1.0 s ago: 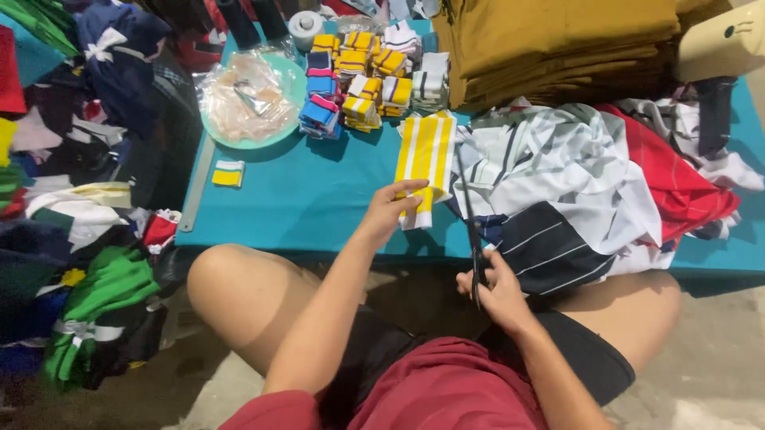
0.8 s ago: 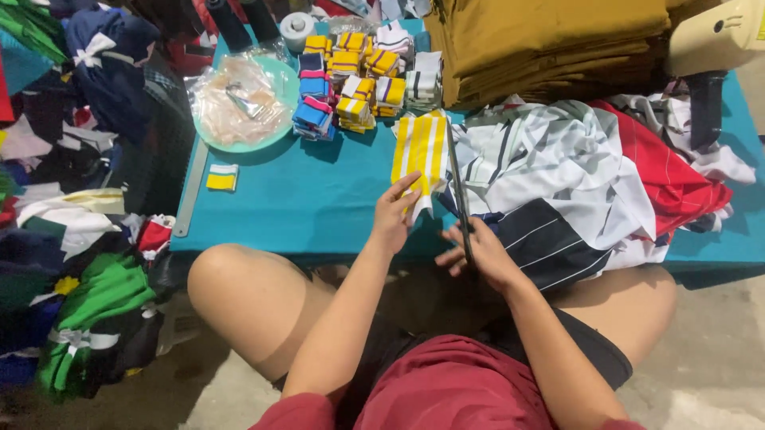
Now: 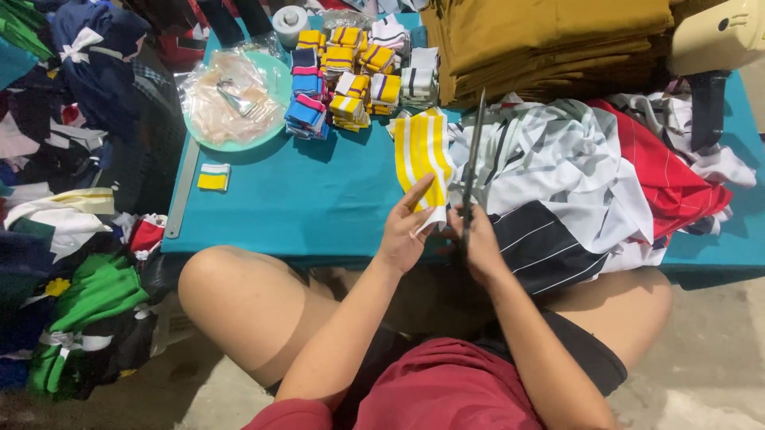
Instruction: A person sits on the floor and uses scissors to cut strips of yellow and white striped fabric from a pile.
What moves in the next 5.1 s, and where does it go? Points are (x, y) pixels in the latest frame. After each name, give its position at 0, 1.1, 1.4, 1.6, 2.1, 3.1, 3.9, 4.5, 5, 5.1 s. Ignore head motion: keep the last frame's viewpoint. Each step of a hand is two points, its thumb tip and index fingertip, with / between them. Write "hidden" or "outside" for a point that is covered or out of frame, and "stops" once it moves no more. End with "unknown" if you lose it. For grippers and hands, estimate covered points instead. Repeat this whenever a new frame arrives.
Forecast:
black tailor scissors: (469, 182) (506, 160) (486, 168) (501, 162) (489, 159) (454, 280) (438, 262) stops
yellow and white striped fabric strip: (422, 167) (434, 175) (433, 175) (432, 173) (430, 174) (421, 149) (420, 149) (423, 153) stops
left hand: (436, 208)/(430, 177) (443, 240)/(448, 195) (442, 235)/(456, 208) (441, 222)/(458, 211) (427, 215)/(445, 206) (419, 185)/(416, 160) (414, 188)/(411, 159) (416, 194)/(413, 159) (425, 209)/(426, 167) (426, 211)/(426, 167)
right hand: (447, 212)/(451, 209) (477, 206)/(506, 186) (466, 214)/(494, 194) (471, 210)/(502, 188) (469, 206)/(495, 181) (471, 331)/(453, 298) (456, 313)/(432, 278) (451, 319)/(433, 284) (444, 313)/(435, 280) (444, 313)/(435, 281)

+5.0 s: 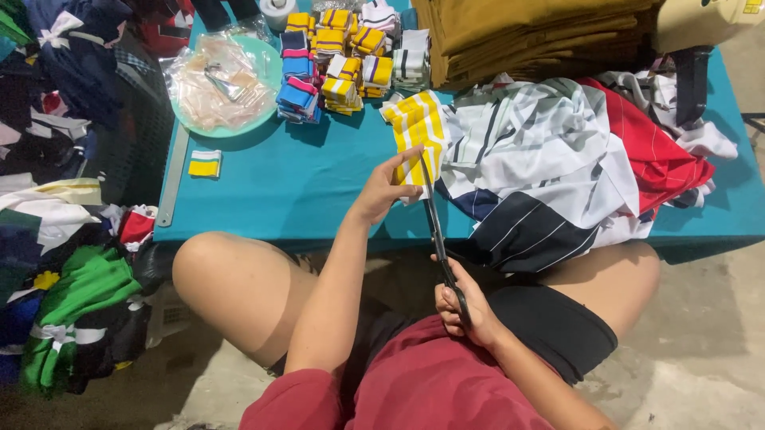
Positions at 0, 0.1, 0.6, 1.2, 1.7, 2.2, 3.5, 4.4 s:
left hand: (420, 188)/(420, 146) (421, 190)/(421, 146) (422, 194)/(420, 147) (424, 194)/(420, 148) (419, 191)/(415, 148) (423, 197)/(416, 146) (426, 205)/(419, 147) (428, 193)/(425, 152)

